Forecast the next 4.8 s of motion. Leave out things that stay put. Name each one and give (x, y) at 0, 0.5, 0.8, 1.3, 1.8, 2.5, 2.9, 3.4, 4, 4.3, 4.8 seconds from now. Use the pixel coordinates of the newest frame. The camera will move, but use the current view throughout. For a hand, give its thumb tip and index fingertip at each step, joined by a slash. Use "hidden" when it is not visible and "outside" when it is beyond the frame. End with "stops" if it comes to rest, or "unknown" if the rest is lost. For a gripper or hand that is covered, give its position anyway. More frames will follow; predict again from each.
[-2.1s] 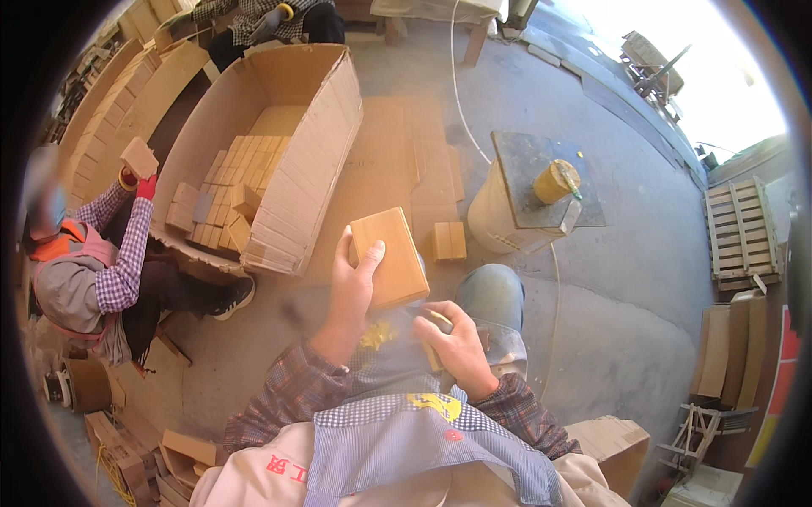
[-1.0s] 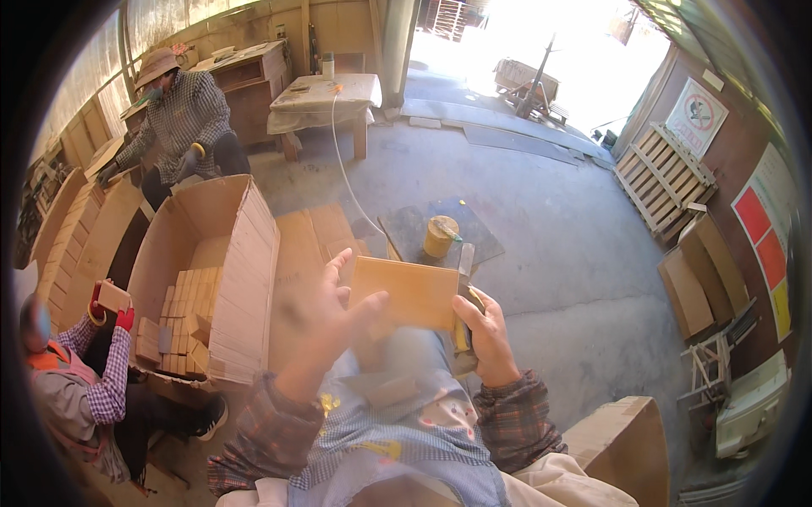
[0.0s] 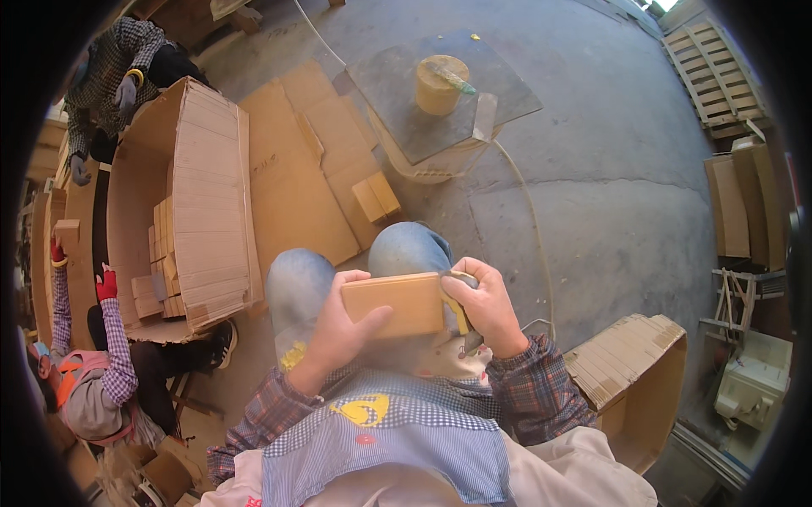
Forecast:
rectangular wooden box: (393, 305) (395, 308) (399, 308) (408, 276) (401, 72) (419, 90) (411, 115) (403, 146) (326, 347) (339, 343) (344, 338)
dark sanding pad with yellow edge: (461, 313) (458, 307) (460, 320) (486, 347) (404, 352) (416, 341) (413, 313) (428, 324) (426, 348) stops
small green-handled putty knife: (455, 80) (455, 80) (455, 80) (455, 80) hidden hidden hidden hidden (451, 87) (459, 92) (487, 100)
left hand: (389, 310)/(367, 278) (391, 312)/(366, 281) (393, 310)/(368, 279) (380, 236)/(391, 209) outside outside (396, 0)/(402, 28) (396, 54)/(397, 68) (332, 335)/(339, 312) (353, 338)/(359, 314) (439, 126)/(421, 74)
right hand: (445, 280)/(447, 289) (443, 274)/(452, 284) (448, 295)/(453, 303) (477, 306)/(451, 287) (381, 299)/(347, 266) (400, 274)/(360, 253) (392, 252)/(373, 251) (378, 367)/(387, 340) (449, 119)/(458, 115) (453, 97)/(467, 89) (488, 100)/(487, 99)

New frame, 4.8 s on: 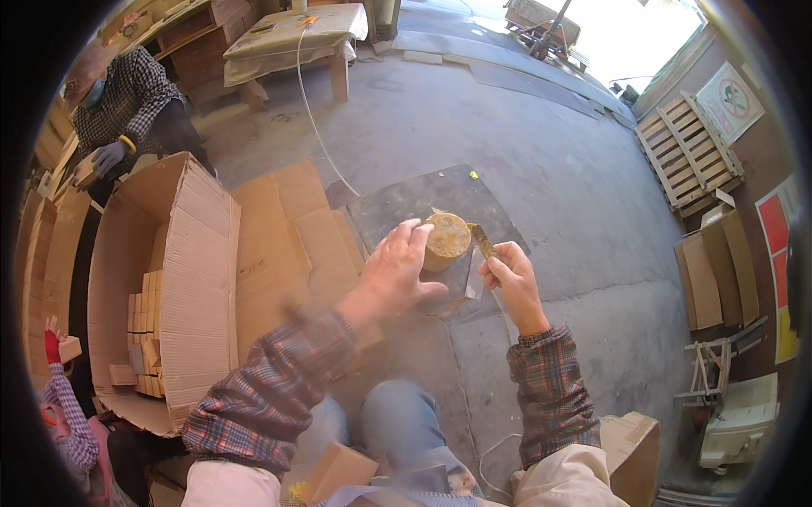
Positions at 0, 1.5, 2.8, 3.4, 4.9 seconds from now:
small green-handled putty knife: (485, 246) (494, 244) (446, 234) (474, 235) (413, 467)
round yellow-stained tub lid: (447, 234) (414, 219) (406, 212) (418, 223) (440, 246)
left hand: (440, 282)/(427, 225) (427, 222)/(413, 202) (407, 209)/(411, 210) (437, 238)/(406, 200) (339, 470)/(305, 431)
right hand: (488, 256)/(487, 252) (479, 261)/(485, 244) (453, 232)/(458, 233) (481, 238)/(483, 241) (417, 454)/(414, 457)

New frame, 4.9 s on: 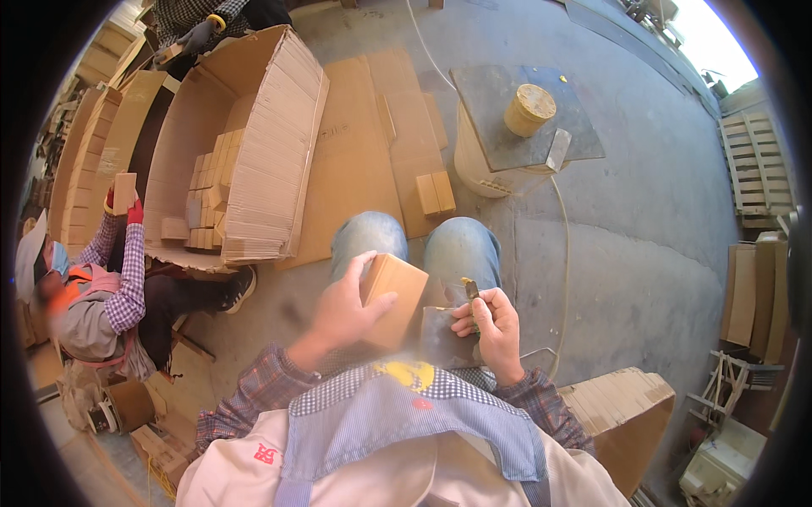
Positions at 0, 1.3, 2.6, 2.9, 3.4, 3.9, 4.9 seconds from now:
rectangular wooden box: (392, 300) (441, 280) stops
small green-handled putty knife: (473, 299) (504, 299) (495, 308) (498, 311) (502, 301) (492, 318) (487, 317)
left hand: (393, 299)/(369, 256) (442, 259)/(436, 243) stops
right hand: (475, 299)/(471, 303) (497, 299)/(490, 287) (491, 314)/(483, 303) (488, 312)/(486, 298) (494, 301)/(490, 290) (488, 318)/(483, 309) (489, 316)/(484, 306)

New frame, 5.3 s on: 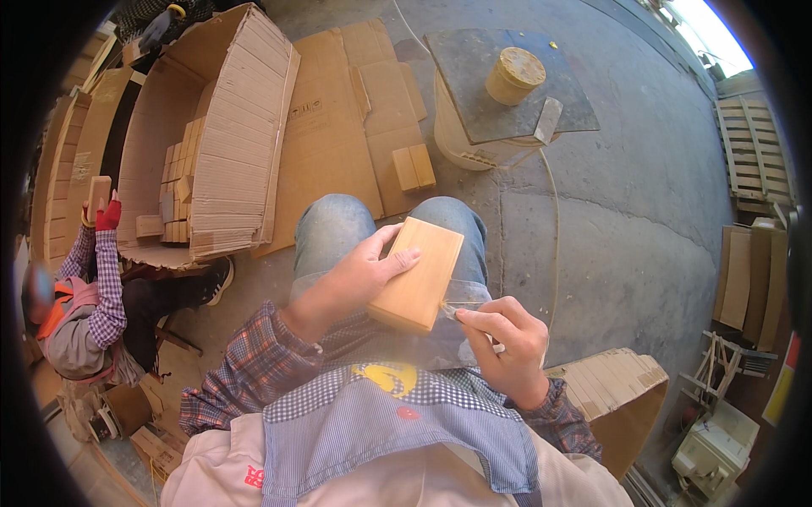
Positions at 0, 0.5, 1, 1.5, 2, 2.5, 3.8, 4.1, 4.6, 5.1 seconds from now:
small green-handled putty knife: (467, 322) (463, 325) (463, 314) (464, 316) (458, 321) (468, 326) (452, 330) (450, 341) (457, 340) (466, 331)
right hand: (468, 320)/(463, 309) (464, 328)/(459, 319) (466, 322)/(459, 313) (467, 319)/(463, 309) (465, 328)/(459, 317) (465, 336)/(454, 324) (464, 337)/(457, 326) (461, 346)/(452, 336) (454, 344)/(451, 337) (464, 342)/(456, 332)

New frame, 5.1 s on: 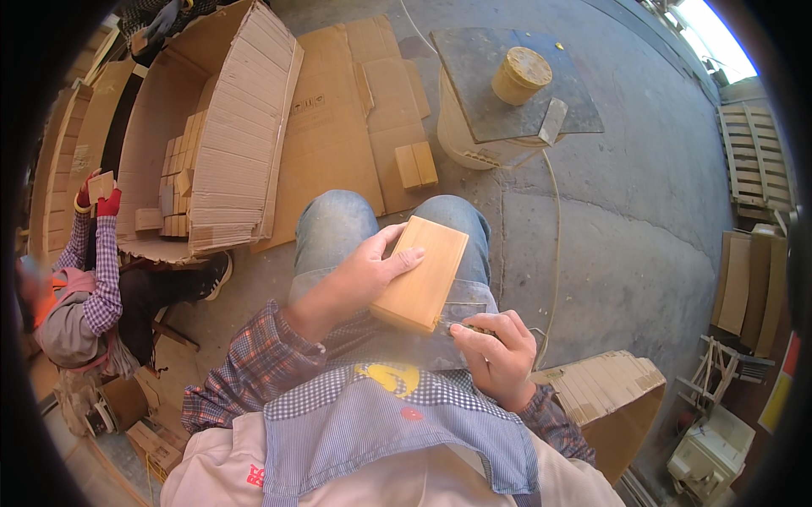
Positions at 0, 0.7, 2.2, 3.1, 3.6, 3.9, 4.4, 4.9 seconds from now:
rectangular wooden box: (420, 275) (420, 273) hidden (419, 257) (418, 258) (416, 255) (530, 167) (567, 90)
small green-handled putty knife: (467, 328) (449, 339) (463, 321) (464, 313) (456, 326) (477, 324) hidden hidden
right hand: (465, 339)/(457, 328) (457, 346)/(455, 338) (469, 324)/(459, 313) (468, 321)/(464, 307) (462, 330)/(455, 318) (478, 315)/(472, 299) (562, 192)/(562, 183) (591, 92)/(588, 97)

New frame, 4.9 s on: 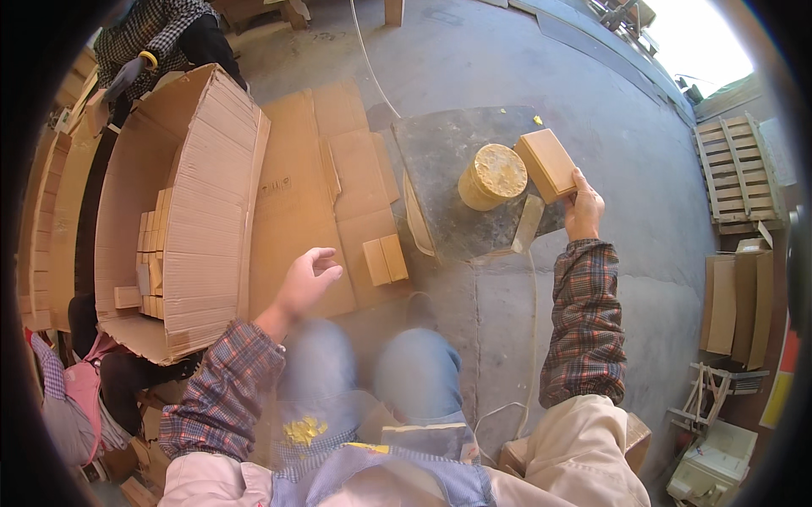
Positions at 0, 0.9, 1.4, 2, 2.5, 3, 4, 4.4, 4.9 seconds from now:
rectangular wooden box: (377, 261) (379, 278) (339, 264) (300, 378) (300, 426) (294, 421) (296, 416) stops
small green-handled putty knife: hidden (476, 280) (433, 275) (367, 374) (348, 412) (352, 429) (337, 432) stops
left hand: (341, 270)/(334, 253) (371, 268)/(380, 256) (325, 271)/(327, 250) (291, 403)/(269, 356) (304, 452)/(274, 405) (301, 446)/(275, 406) (301, 445)/(281, 401) stops
right hand: (574, 169)/(570, 172) (459, 309)/(458, 277) (424, 285)/(414, 278) (336, 408)/(337, 374) (322, 445)/(324, 420) (361, 450)/(345, 430) (349, 435)/(335, 429) stops

